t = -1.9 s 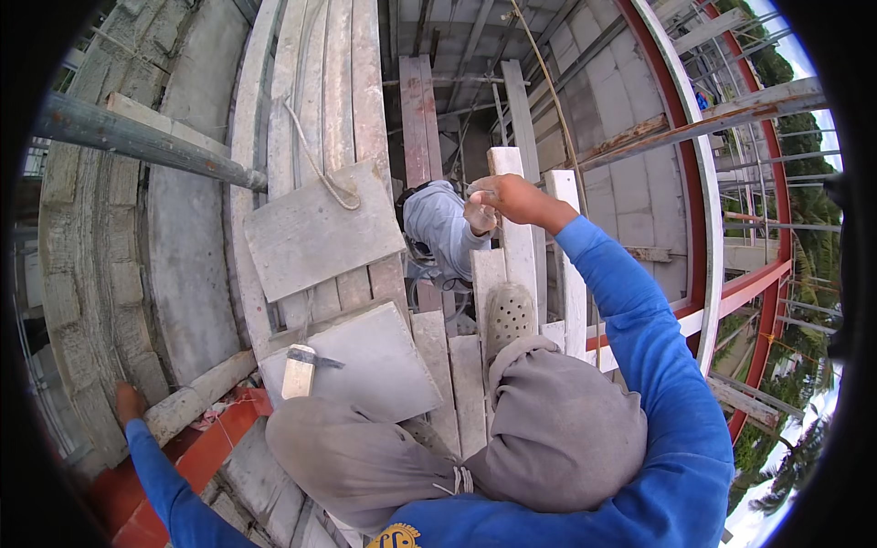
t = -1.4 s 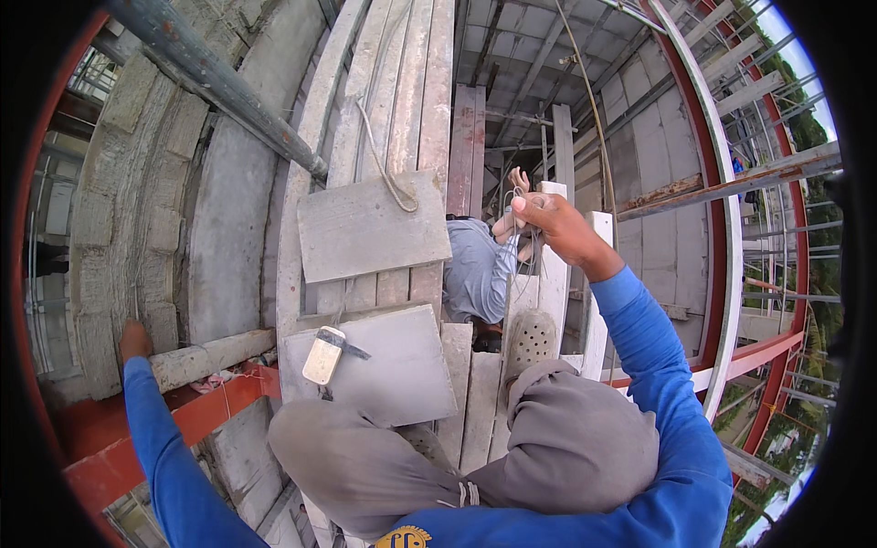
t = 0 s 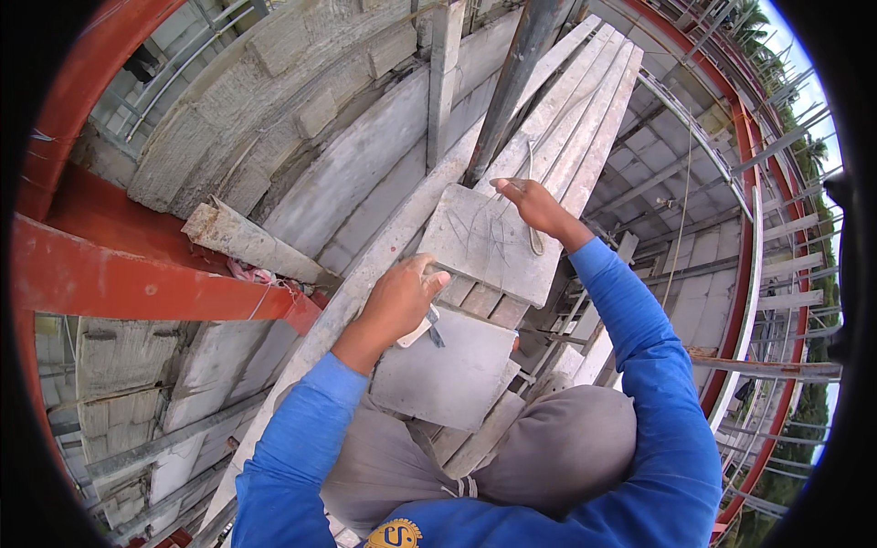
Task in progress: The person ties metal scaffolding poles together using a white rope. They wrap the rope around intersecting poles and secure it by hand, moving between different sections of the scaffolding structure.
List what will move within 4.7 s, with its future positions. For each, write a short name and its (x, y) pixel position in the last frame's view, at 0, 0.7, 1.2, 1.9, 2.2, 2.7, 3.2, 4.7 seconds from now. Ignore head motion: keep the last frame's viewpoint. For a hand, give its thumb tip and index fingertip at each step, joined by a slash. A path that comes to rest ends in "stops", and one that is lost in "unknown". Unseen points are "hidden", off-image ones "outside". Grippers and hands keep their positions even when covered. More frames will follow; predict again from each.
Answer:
whitish hooked metal rod: (530, 189) (530, 189) (530, 189) (530, 189) (530, 189) (530, 189) (534, 197) (523, 208)
bunch of thin tie wires: (491, 223) (450, 232) (471, 240) (451, 239) (448, 231) (461, 234) (477, 241) (477, 241)
single looped tie wire: hidden hidden hidden hidden hidden hidden (303, 178) (245, 158)
left hand: (447, 277)/(427, 254) (424, 190)/(423, 190) (430, 181)/(451, 188) (435, 215)/(435, 225) (424, 209)/(439, 217) (437, 201)/(444, 198) (320, 183)/(322, 184) (243, 172)/(238, 171)
right hand: (500, 180)/(503, 190) (416, 172)/(416, 192) (438, 163)/(424, 184) (424, 188)/(427, 206) (420, 192)/(427, 184) (437, 173)/(437, 181) (525, 218)/(540, 208) (519, 245)/(517, 257)

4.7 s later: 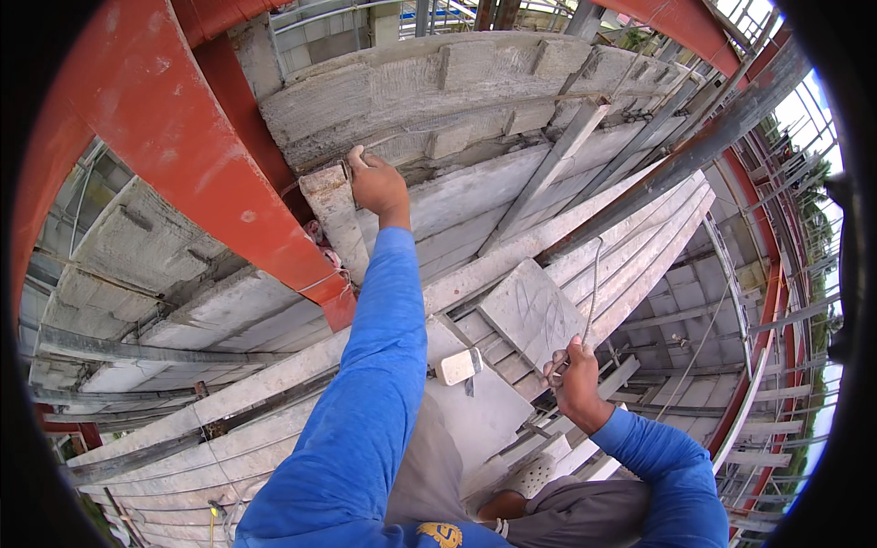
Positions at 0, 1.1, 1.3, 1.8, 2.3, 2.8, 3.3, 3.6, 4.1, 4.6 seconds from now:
whitish hooked metal rod: (592, 307) (797, 217) hidden (625, 208) (460, 214) (431, 205) (429, 206) (424, 209) (423, 227) (424, 227)
single looped tie wire: (375, 144) hidden hidden hidden (373, 153) (359, 160) hidden hidden hidden hidden
left hand: (368, 155)/(361, 152) (385, 146)/(384, 144) (393, 139)/(393, 139) (387, 157)/(388, 158) (365, 162)/(359, 158) (369, 178)/(350, 165) stops
right hand: (577, 336)/(570, 345) (767, 297)/(746, 303) (817, 277)/(796, 271) (669, 302)/(665, 313) (521, 245)/(531, 263) (475, 224)/(477, 242) (473, 225)/(476, 241) (471, 228)/(475, 244) (468, 243)/(473, 259) (465, 245)/(471, 261)

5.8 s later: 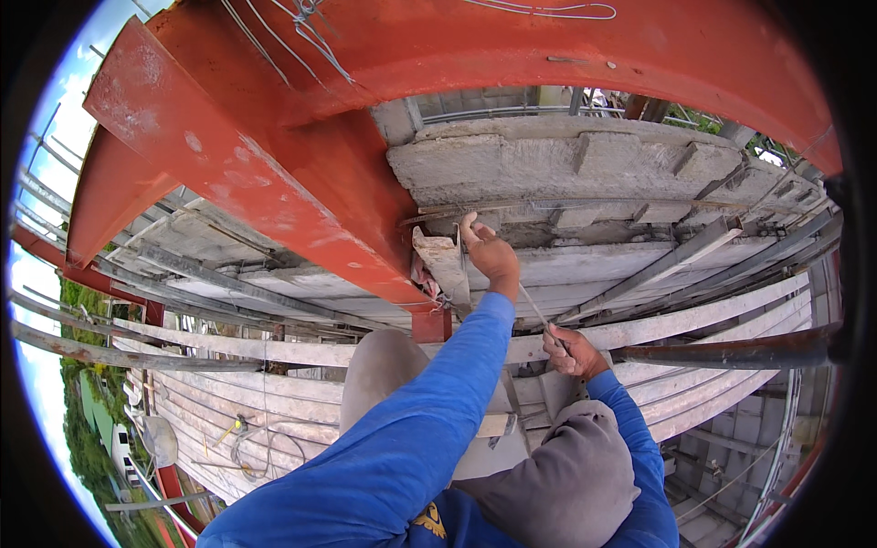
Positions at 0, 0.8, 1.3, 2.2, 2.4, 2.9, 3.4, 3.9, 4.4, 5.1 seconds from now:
whitish hooked metal rod: (526, 295) (530, 272) (542, 267) (540, 268) (540, 268) (539, 266) (537, 263) (527, 268) stops
left hand: (472, 225)/(464, 216) (470, 231)/(475, 228) (463, 226)/(464, 221) (456, 225)/(465, 223) (452, 218)/(460, 217) (452, 223)/(461, 219) (448, 222)/(457, 217) (445, 217)/(461, 217) (449, 216)/(465, 216) (457, 214)/(472, 219)
right hand: (549, 322)/(552, 344) (571, 312)/(579, 334) (582, 304)/(594, 323) (582, 305)/(590, 322) (581, 305)/(591, 321) (581, 302)/(591, 322) (581, 303)/(568, 304) (572, 314)/(558, 300) (578, 310)/(563, 298) (570, 321)/(563, 303)

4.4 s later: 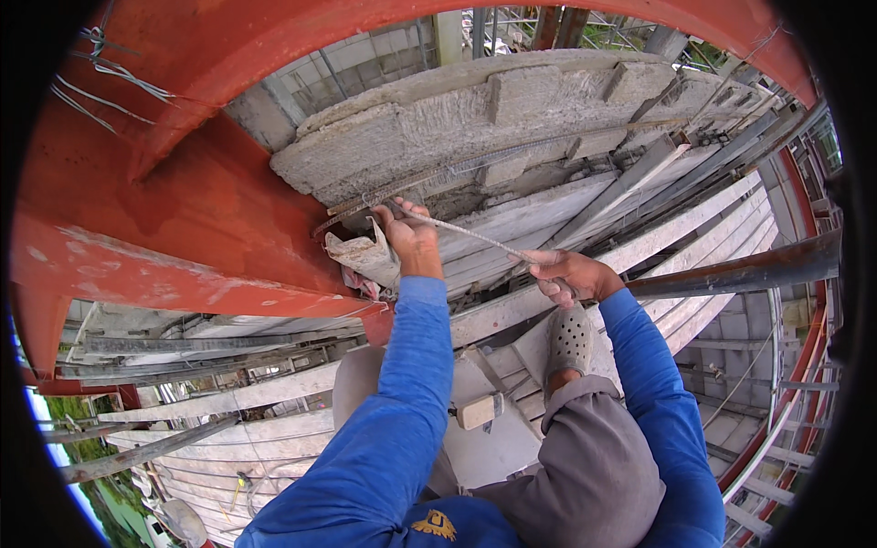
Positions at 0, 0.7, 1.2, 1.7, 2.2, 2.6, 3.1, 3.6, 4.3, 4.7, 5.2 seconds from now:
whitish hooked metal rod: (469, 234) (472, 240) (461, 248) (459, 250) (460, 252) (460, 260) (462, 263) (456, 262) (450, 277) (444, 274) (423, 267)
left hand: (368, 207)/(386, 201) (375, 201)/(393, 202) (382, 205)/(394, 200) (404, 197)/(397, 195) (402, 198)/(393, 192) (398, 202)/(393, 196) (394, 204)/(393, 199) (401, 209)/(393, 200) (396, 211)/(393, 202) (392, 211)/(400, 197) (377, 202)/(374, 202)
right hand: (535, 271)/(514, 260) (530, 285)/(515, 266) (520, 298)/(506, 281) (505, 299)/(502, 271) (512, 299)/(502, 270) (515, 299)/(502, 296) (518, 303)/(510, 295) (515, 307)/(509, 295) (505, 331)/(503, 334) (495, 332)/(504, 334) (472, 338)/(482, 342)

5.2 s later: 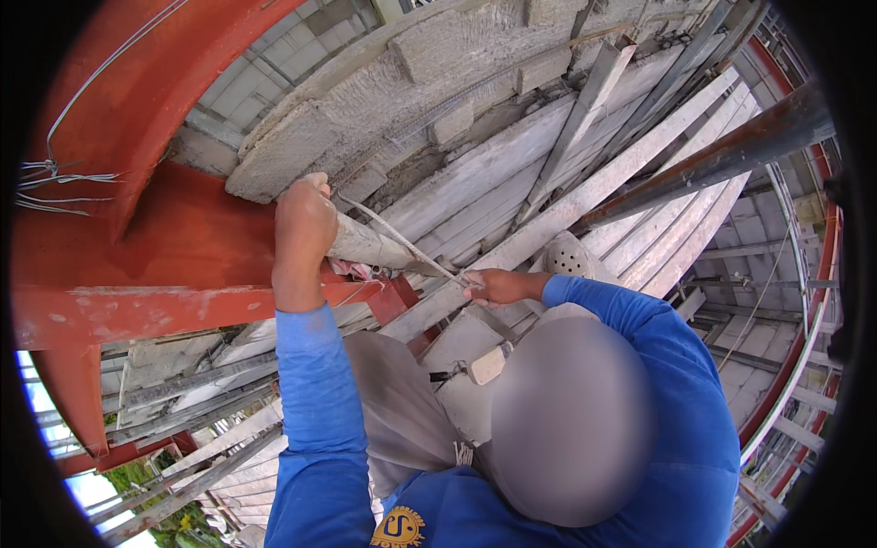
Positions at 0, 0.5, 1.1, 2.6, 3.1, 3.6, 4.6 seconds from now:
whitish hooked metal rod: (399, 238) (402, 246) (399, 243) (394, 243) (394, 225) (407, 197) (405, 196)
left hand: (326, 193)/(325, 193) (331, 181)/(329, 173) (336, 187)/(320, 203) (333, 197)/(320, 197) (337, 191)/(333, 196) (331, 197)/(335, 187) (323, 202)/(336, 183)
right hand: (464, 294)/(477, 296) (464, 306)/(474, 308) (464, 297)/(469, 295) (455, 293)/(454, 283) (450, 270)/(459, 268) (477, 219)/(479, 213) (472, 223)/(483, 217)

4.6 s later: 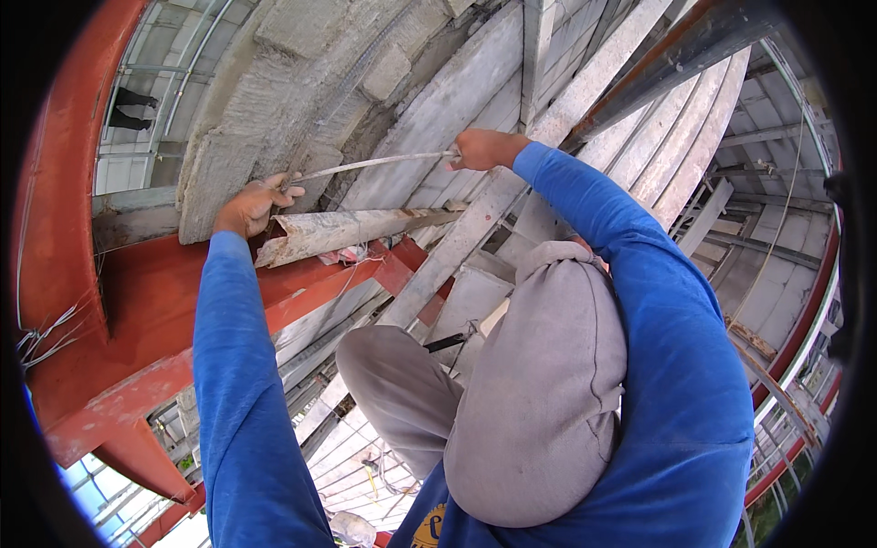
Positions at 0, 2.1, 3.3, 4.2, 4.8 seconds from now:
whitish hooked metal rod: (373, 162) (381, 204) (389, 169) (386, 196) (378, 219)
left hand: (288, 201)/(298, 175) (304, 188)/(301, 186) (302, 190)/(301, 177) (303, 167)/(309, 174) (305, 187)/(296, 194)
right hand: (451, 168)/(464, 157) (455, 243)/(471, 233) (476, 178)/(463, 189) (463, 234)/(454, 227) (462, 240)/(463, 256)

